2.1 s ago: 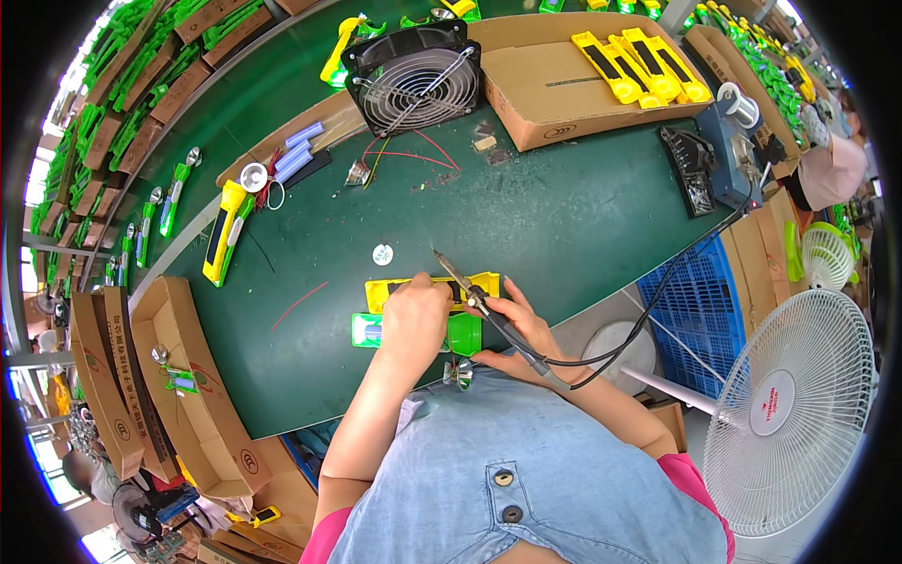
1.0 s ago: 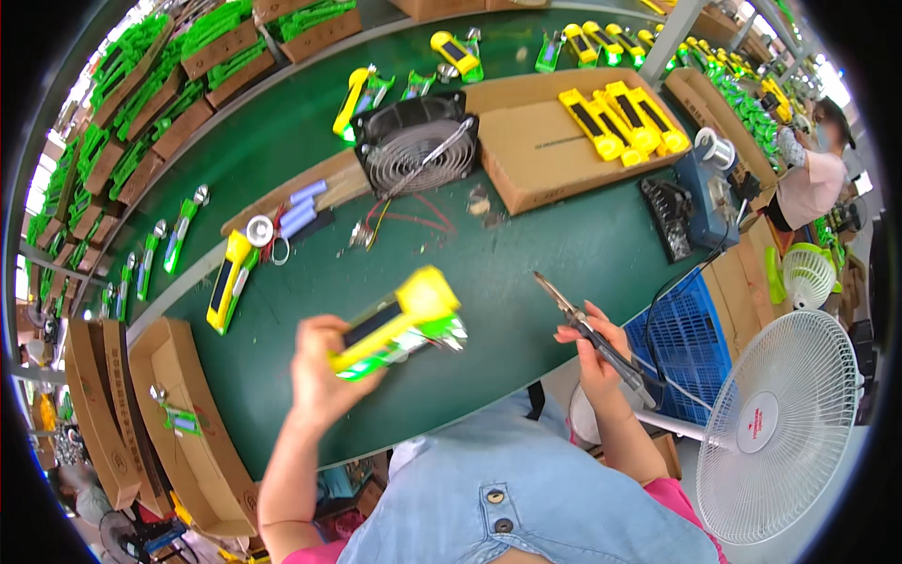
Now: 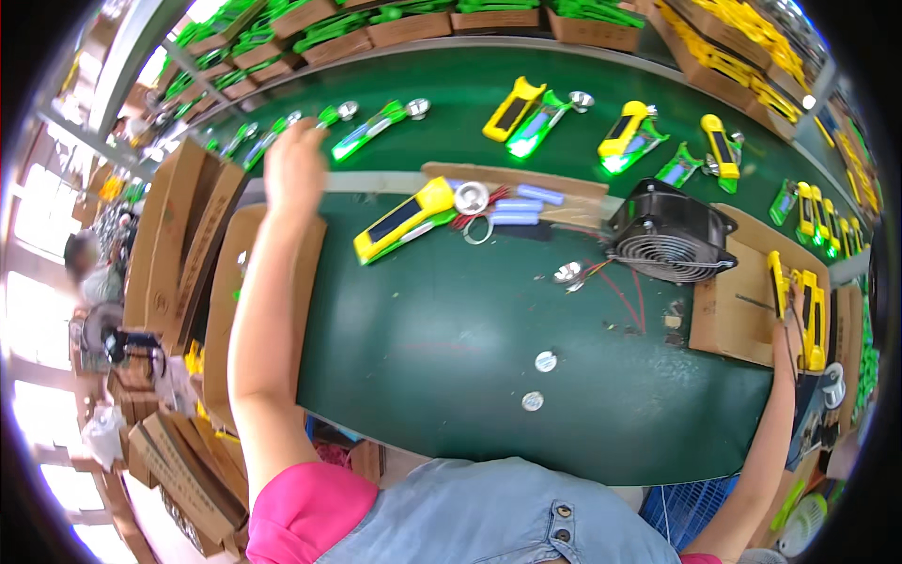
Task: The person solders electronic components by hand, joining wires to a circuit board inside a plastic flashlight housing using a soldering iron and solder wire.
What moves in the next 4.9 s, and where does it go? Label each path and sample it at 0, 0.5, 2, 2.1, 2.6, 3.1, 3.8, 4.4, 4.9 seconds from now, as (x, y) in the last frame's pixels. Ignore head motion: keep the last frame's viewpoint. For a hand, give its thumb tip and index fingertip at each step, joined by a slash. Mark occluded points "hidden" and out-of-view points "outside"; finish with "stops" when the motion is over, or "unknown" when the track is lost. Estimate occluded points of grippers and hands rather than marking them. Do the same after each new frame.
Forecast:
soldering iron: (791, 310) (722, 430) (617, 470) (620, 472) (628, 434) (629, 439) (638, 454) (638, 457) (627, 453)
yellow flashlight cover: (778, 286) (711, 369) (589, 423) (586, 422) (573, 412) (572, 413) (584, 421) (587, 423) (568, 412)
green flashlight housing: (261, 309) (264, 306) (569, 458) stops
left hand: (325, 154)/(326, 144) (267, 298)/(247, 298) (556, 405)/(563, 406) (547, 399)/(553, 397) (544, 397)/(544, 398) (545, 397)/(545, 396) (539, 397)/(540, 394) (571, 447)/(581, 439) (576, 426)/(579, 425)
right hand: (788, 309)/(795, 283) (723, 403)/(739, 387) (608, 461)/(622, 450) (605, 462)/(622, 452) (612, 430)/(614, 420) (615, 436)/(619, 426) (610, 462)/(643, 436) (611, 460)/(643, 435) (605, 454)/(630, 436)

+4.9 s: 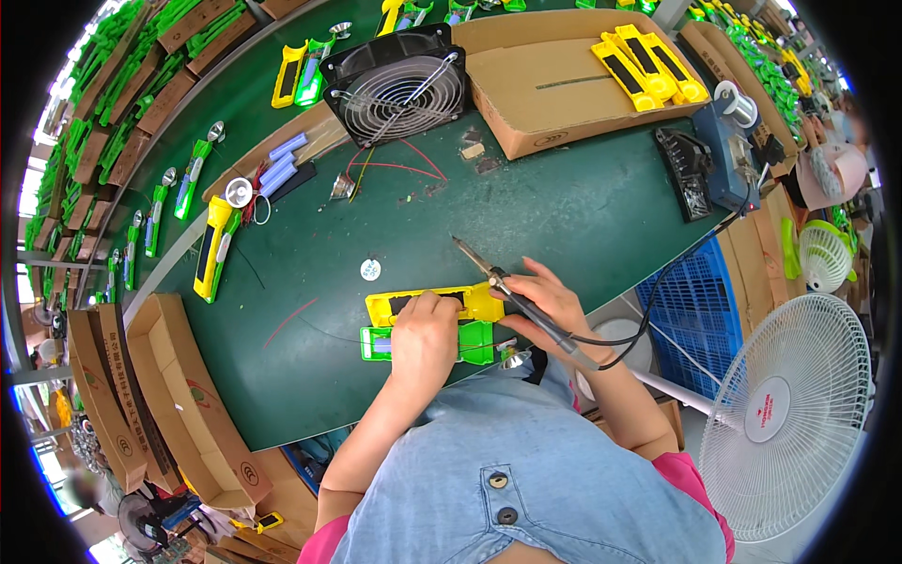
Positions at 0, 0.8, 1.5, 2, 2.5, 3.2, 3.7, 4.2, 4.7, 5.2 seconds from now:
soldering iron: (524, 305) (544, 276) (544, 320) (516, 326) (509, 316) (549, 347) (550, 342) (545, 342) (569, 329) (581, 317)
yellow flashlight cover: (435, 303) (434, 302) (433, 303) (433, 302) (432, 289) (430, 281) stops
green flashlight housing: (427, 343) (427, 343) (427, 343) (427, 345) (432, 332) (430, 327) (431, 327) (430, 327) (430, 326) (439, 325)
left hand: (455, 311)/(457, 308) (450, 311)/(454, 309) (450, 310)/(452, 309) (451, 310)/(453, 307) (351, 335)/(341, 337) (423, 349)/(428, 336) (438, 354)/(447, 337) unknown
right hand: (507, 320)/(509, 287) (528, 292)/(527, 276) (529, 327)/(534, 301) (487, 363)/(501, 298) (486, 345)/(493, 287) (528, 350)/(535, 332) (542, 339)/(548, 327) (535, 341)/(541, 328) (556, 330)/(562, 314) (572, 320)/(577, 301)

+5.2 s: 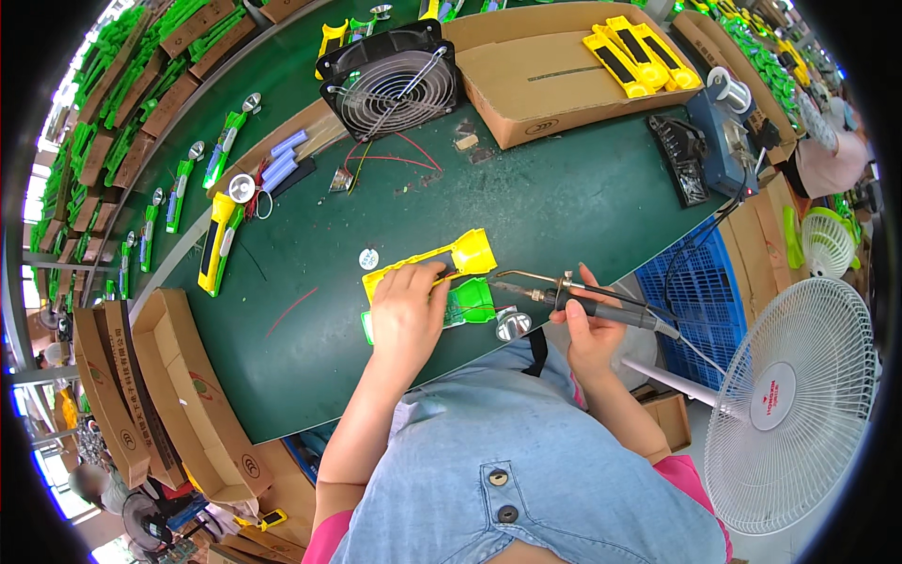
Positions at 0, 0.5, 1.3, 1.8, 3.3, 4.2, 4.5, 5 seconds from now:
soldering iron: (578, 303) (580, 298) (632, 270) (662, 248) (579, 61) (626, 175) (493, 269) (508, 280)
yellow flashlight cover: (430, 265) (431, 272) (431, 294) (265, 69) (303, 63) stops
green flashlight housing: (434, 309) (427, 313) (445, 314) (284, 70) (308, 83) stops
yellow flashlight cover: hidden hidden hidden hidden (572, 79) (537, 142) (451, 290) (446, 294)
green flashlight housing: (223, 149) (223, 149) (223, 149) (223, 149) (207, 88) (386, 334) (401, 345) (404, 338)
left hand: (440, 285)/(440, 272) (445, 277)/(445, 272) (411, 334)/(388, 320) (278, 117)/(247, 115) (215, 173)/(206, 124) (423, 317)/(426, 311) (415, 317)/(415, 310) (401, 301)/(400, 298)
right hand: (569, 306)/(574, 287) (570, 302)/(575, 283) (624, 263)/(631, 247) (656, 237)/(660, 226) (564, 78)/(575, 38) (591, 160)/(583, 118) (492, 284)/(470, 247) (496, 291)/(498, 272)

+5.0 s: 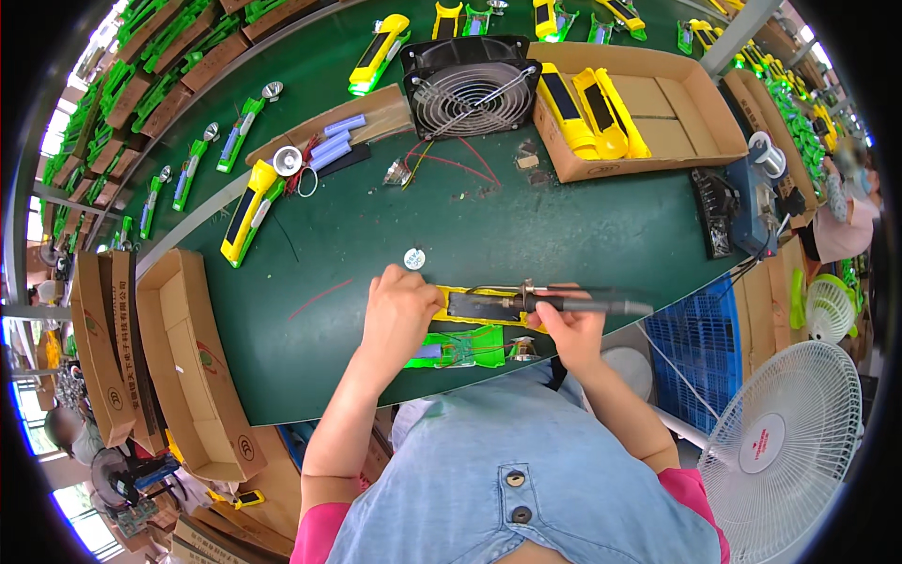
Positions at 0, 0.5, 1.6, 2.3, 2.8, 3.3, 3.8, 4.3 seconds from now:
soldering iron: (550, 302) (539, 297) (569, 311) (567, 311) (570, 305) (572, 291) (571, 296) (535, 325)
yellow flashlight cover: (486, 306) (480, 307) (491, 307) (489, 306) (461, 305) stops
left hand: (438, 305)/(438, 302) (442, 306)/(443, 305) (438, 305)/(440, 304) (479, 334)/(481, 327) (474, 312)/(474, 310) stops
right hand: (536, 310)/(541, 293) (528, 296)/(525, 291) (545, 331)/(559, 295) (543, 332)/(557, 290) (546, 313)/(555, 288) (560, 295)/(560, 283) (558, 301)/(559, 288) (511, 355)/(528, 305)

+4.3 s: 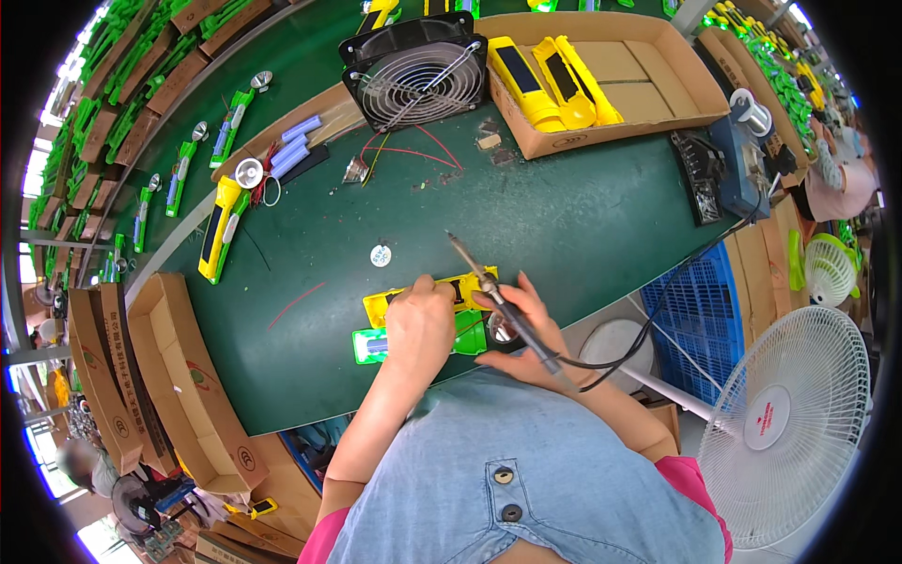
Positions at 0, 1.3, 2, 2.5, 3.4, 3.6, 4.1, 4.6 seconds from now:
soldering iron: (510, 313) (595, 269) (652, 116) (658, 101) (548, 287) (551, 288) (534, 314) (528, 284)
yellow flashlight cover: (431, 296) (372, 247) (300, 57) stops
green flashlight housing: (419, 338) (387, 276) (319, 62) stops
yellow flashlight cover: hidden (586, 79) (586, 79) (599, 77) (484, 262) (486, 262) (463, 304) (461, 306)
green flashlight housing: (230, 128) (230, 128) (259, 96) (220, 90) (413, 343) (417, 341) (416, 348) (416, 348)
left hand: (446, 300)/(447, 299) (347, 297)/(323, 285) (292, 90)/(266, 82) (225, 125)/(203, 107) (470, 321)/(477, 305) (471, 327)/(485, 310) (410, 310)/(411, 302) (410, 311)/(410, 308)
right hand: (489, 345)/(500, 293) (561, 293)/(589, 253) (635, 121)/(649, 96) (624, 108)/(642, 74) (538, 282)/(545, 260) (538, 285)/(545, 259) (519, 322)/(521, 292) (509, 288)/(508, 279)

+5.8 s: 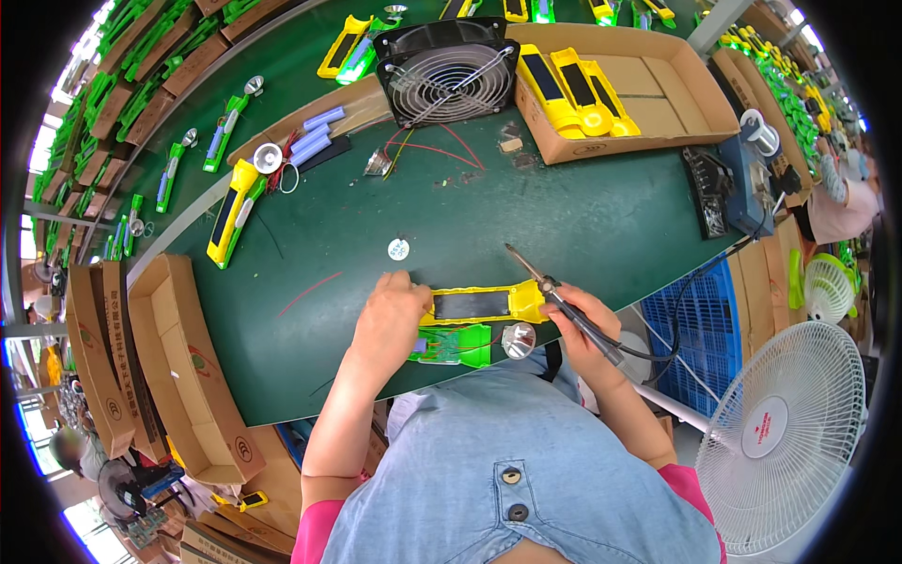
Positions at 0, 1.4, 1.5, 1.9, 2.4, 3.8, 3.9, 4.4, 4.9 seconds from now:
soldering iron: (571, 310) (556, 298) (566, 295) (557, 278) (557, 285) (525, 296) (545, 309) (557, 335) (551, 332)
yellow flashlight cover: (479, 303) (441, 301) (441, 300) (442, 300) (441, 299) (444, 272) stops
green flashlight housing: (434, 345) (434, 345) (434, 345) (434, 345) (434, 345) (440, 315) stops
left hand: (425, 307)/(425, 305) (455, 305)/(458, 302) (456, 306)/(458, 303) (456, 306)/(458, 303) (456, 307)/(458, 303) (419, 338)/(424, 322) (445, 338)/(449, 325) (448, 342)/(459, 325) (448, 342)/(457, 325)
right hand: (549, 319)/(559, 292) (528, 309)/(535, 279) (539, 305)/(547, 282) (540, 289)/(541, 273) (537, 294)/(538, 281) (501, 328)/(508, 270) (514, 330)/(523, 290) (548, 334)/(557, 320) (541, 333)/(550, 317)

